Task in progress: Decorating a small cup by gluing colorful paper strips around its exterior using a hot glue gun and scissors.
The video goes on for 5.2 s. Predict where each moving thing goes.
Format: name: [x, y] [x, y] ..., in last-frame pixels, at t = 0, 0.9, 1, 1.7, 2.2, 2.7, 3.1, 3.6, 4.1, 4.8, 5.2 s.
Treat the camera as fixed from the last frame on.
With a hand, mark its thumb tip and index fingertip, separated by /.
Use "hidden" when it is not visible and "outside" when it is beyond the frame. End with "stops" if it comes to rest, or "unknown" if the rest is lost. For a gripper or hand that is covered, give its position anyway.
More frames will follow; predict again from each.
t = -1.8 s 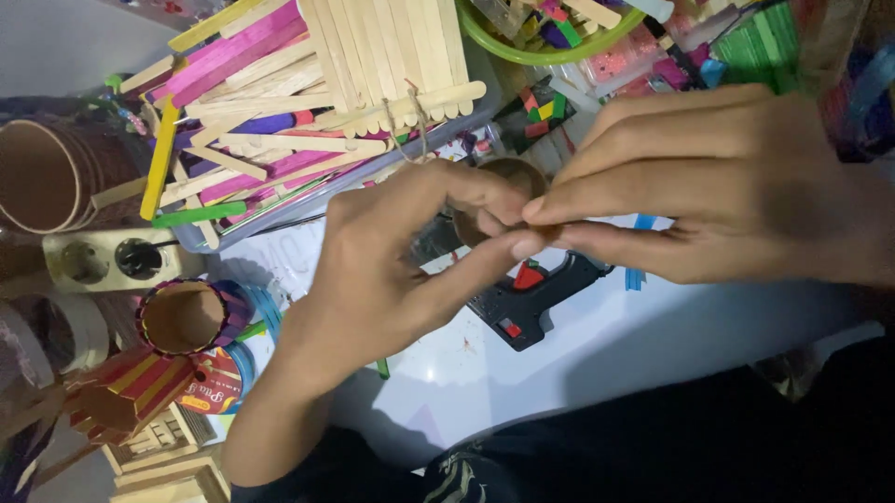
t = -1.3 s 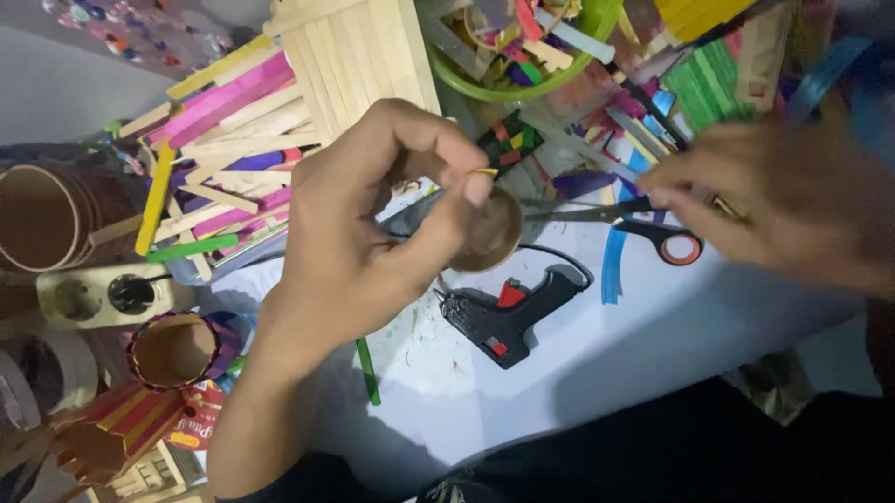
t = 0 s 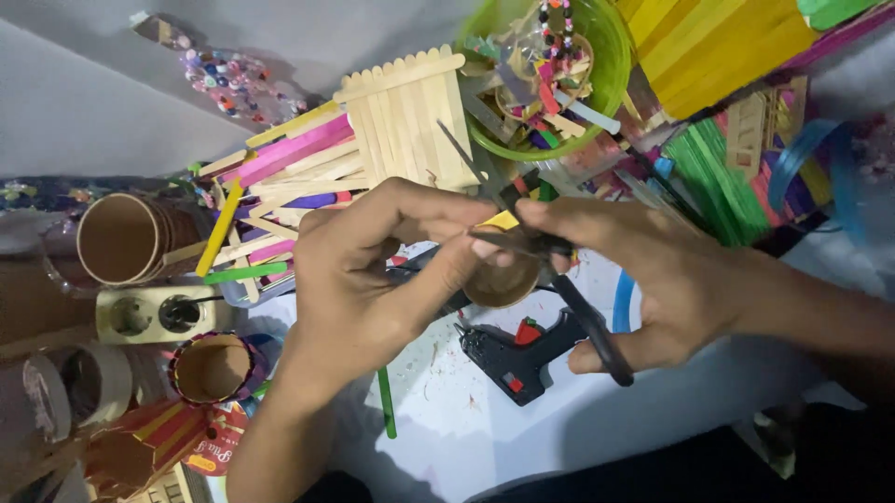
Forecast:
small yellow craft piece: [501, 221] [515, 214] [515, 213] [523, 212] [523, 216] [520, 215] [518, 213] [516, 207] [516, 203] [501, 201] [515, 228]
black and orange scissors: [543, 254] [548, 251] [548, 250] [549, 253] [544, 247] [538, 242] [537, 243] [537, 238] [532, 236] [682, 147] [648, 244]
left hand: [485, 241]/[483, 205] [512, 235]/[510, 206] [510, 234]/[505, 207] [506, 232]/[499, 209] [493, 227]/[497, 201] [496, 227]/[496, 205] [498, 228]/[492, 214] [496, 230]/[493, 215] [500, 224]/[500, 213] [494, 217]/[498, 176] [516, 254]/[513, 211]
right hand: [581, 363]/[538, 202] [590, 353]/[544, 206] [588, 354]/[541, 208] [574, 345]/[540, 203] [561, 343]/[540, 250] [553, 342]/[520, 225] [554, 341]/[550, 230] [548, 329]/[505, 238] [549, 327]/[510, 232] [663, 237]/[688, 147] [723, 271]/[712, 286]

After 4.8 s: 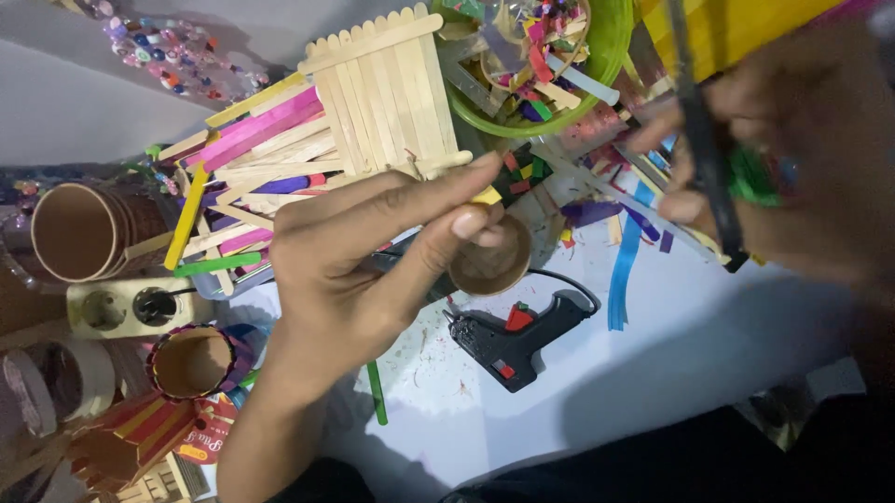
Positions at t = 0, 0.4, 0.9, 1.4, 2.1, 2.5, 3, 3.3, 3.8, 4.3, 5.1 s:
paper cup with colorful checkered tiles: [492, 257] [492, 257] [492, 257] [502, 244] [527, 235] [525, 239] [523, 241] [520, 237] [525, 224] [533, 226] [534, 222]
small yellow craft piece: [487, 197] [504, 225] [532, 267] [558, 224] [589, 237] [566, 262] [545, 257] [541, 251] [540, 237] [550, 258] [549, 257]
black and orange scissors: [696, 126] [654, 226] [647, 218] stops
left hand: [479, 215]/[483, 168] [506, 254]/[502, 206] [541, 290]/[530, 258] [512, 315]/[505, 264] [489, 276]/[501, 235] [485, 269]/[520, 247] [494, 276]/[534, 245] [498, 275]/[537, 246] [522, 258]/[539, 244] [533, 267]/[547, 262] [536, 262]/[541, 255]
right hand: [672, 225]/[704, 126] [734, 254]/[721, 270] [555, 280]/[540, 244] [564, 230]/[563, 205] [617, 278]/[589, 240] [616, 299]/[579, 275] [601, 278]/[558, 268] [576, 280]/[549, 255] [566, 258]/[552, 241] [554, 263]/[554, 251] [546, 265]/[553, 248]

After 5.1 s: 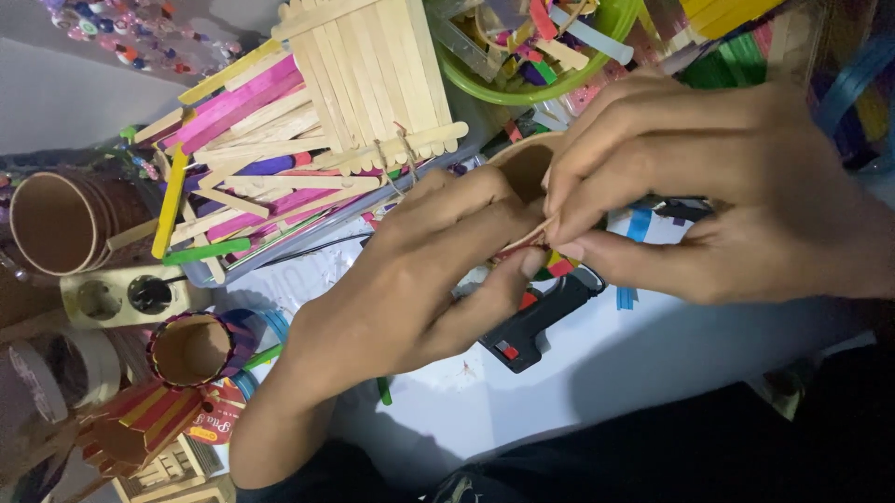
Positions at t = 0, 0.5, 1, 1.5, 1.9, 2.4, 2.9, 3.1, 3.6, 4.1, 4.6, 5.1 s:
paper cup with colorful checkered tiles: [531, 207] [530, 223] [523, 204] [526, 199] [523, 193] [516, 200] [528, 203] [518, 201] [553, 191] [535, 193] [490, 194] [491, 198]
small yellow craft piece: [549, 245] [548, 245] [531, 233] [526, 237] [514, 229] [499, 219] [496, 228] [500, 224] hidden hidden hidden [509, 240]
left hand: [534, 253]/[540, 243] [523, 257]/[524, 254] [528, 241]/[519, 235] [537, 245]/[508, 255] [527, 231]/[508, 234] [481, 227]/[514, 184] [472, 228]/[507, 195] [477, 231]/[499, 183] [503, 260]/[492, 185] [548, 279]/[462, 76] [534, 273]/[419, 62] [534, 276]/[489, 114]
right hand: [546, 253]/[553, 236] [559, 249]/[540, 220] [559, 229]/[541, 198] [540, 240]/[530, 217] [582, 195]/[553, 179] [649, 148]/[655, 122] [714, 108]/[707, 143] [668, 145]/[622, 146] [576, 287]/[535, 87] [567, 268]/[560, 120] [638, 191]/[635, 168] [712, 127]/[760, 166]

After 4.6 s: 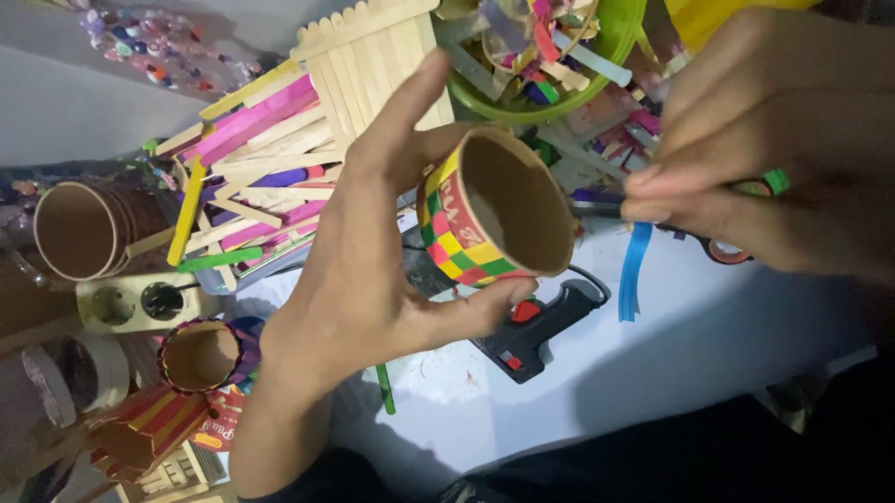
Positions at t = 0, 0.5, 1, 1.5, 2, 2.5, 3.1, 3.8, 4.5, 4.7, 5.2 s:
paper cup with colorful checkered tiles: [494, 207] [494, 211] [486, 205] [511, 222] [499, 193] [496, 192] [499, 197] [501, 209] [418, 190] [406, 180] [401, 185]
small yellow craft piece: hidden [511, 251] [516, 245] [544, 221] [482, 221] [474, 214] [480, 214] [497, 209] [440, 175] [423, 162] [417, 174]
black hot glue gun: [523, 331] [523, 331] [523, 331] [523, 331] [523, 331] [523, 331] [523, 331] [516, 339] [512, 344] [578, 366] [675, 167]
left hand: [535, 282]/[429, 86] [535, 285]/[493, 133] [534, 264]/[476, 123] [536, 259]/[495, 155] [442, 229]/[438, 200] [445, 228]/[437, 200] [441, 233]/[439, 205] [482, 252]/[464, 205] [457, 289]/[404, 217] [427, 261]/[398, 197] [425, 261]/[397, 195]
right hand: [633, 205]/[629, 184] [702, 146]/[749, 182] [621, 200]/[610, 176] [570, 220]/[552, 176] [660, 151]/[656, 151] [712, 182]/[698, 187] [695, 163]/[755, 175] [554, 249]/[530, 180] [572, 322]/[531, 321] [611, 360]/[546, 342] [662, 264]/[617, 208]

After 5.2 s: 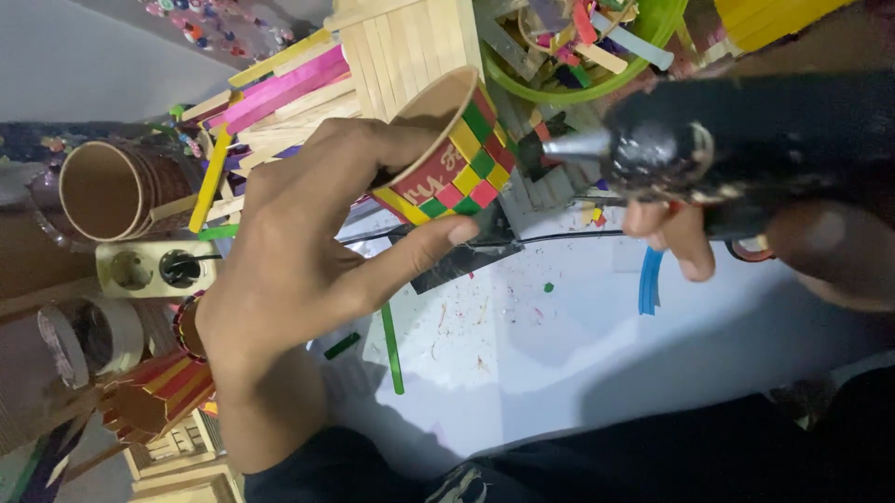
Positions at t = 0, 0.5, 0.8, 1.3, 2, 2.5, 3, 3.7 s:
paper cup with colorful checkered tiles: [447, 151] [474, 168] [477, 166] [483, 173] stops
small yellow craft piece: [464, 140] [500, 171] [505, 175] [517, 182] stops
black hot glue gun: [727, 147] [694, 226] [680, 242] stops
left hand: [467, 229]/[442, 161] [481, 253]/[463, 188] [493, 254]/[462, 205] [500, 263]/[481, 212] stops
right hand: [708, 244]/[661, 187] [666, 166]/[725, 282] [725, 280]/[650, 221] [695, 246]/[686, 236] [670, 200]/[705, 232] [686, 199]/[688, 219] [700, 232]/[647, 218] [734, 249]/[642, 191]

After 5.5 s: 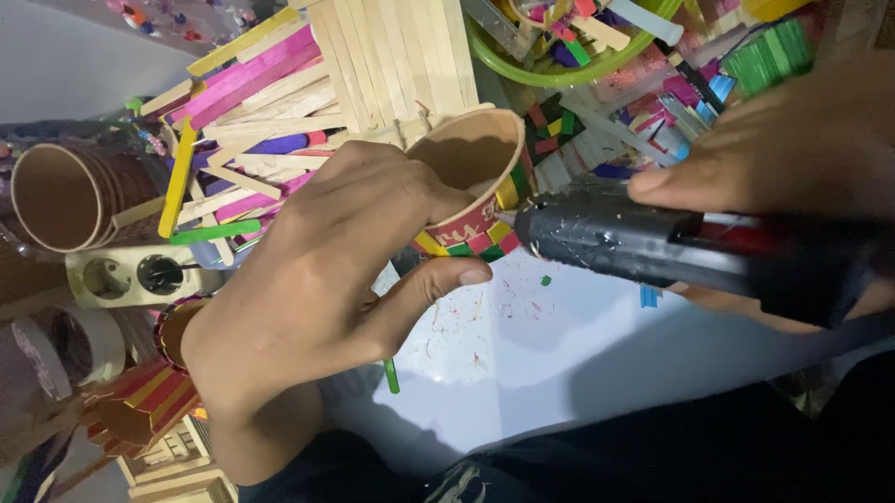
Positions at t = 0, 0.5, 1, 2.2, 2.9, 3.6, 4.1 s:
left hand: [483, 274]/[467, 222] [486, 277]/[470, 223] [486, 281]/[473, 222] [485, 284]/[469, 229] [488, 283]/[468, 234] [490, 284]/[463, 244] [489, 283]/[467, 243]

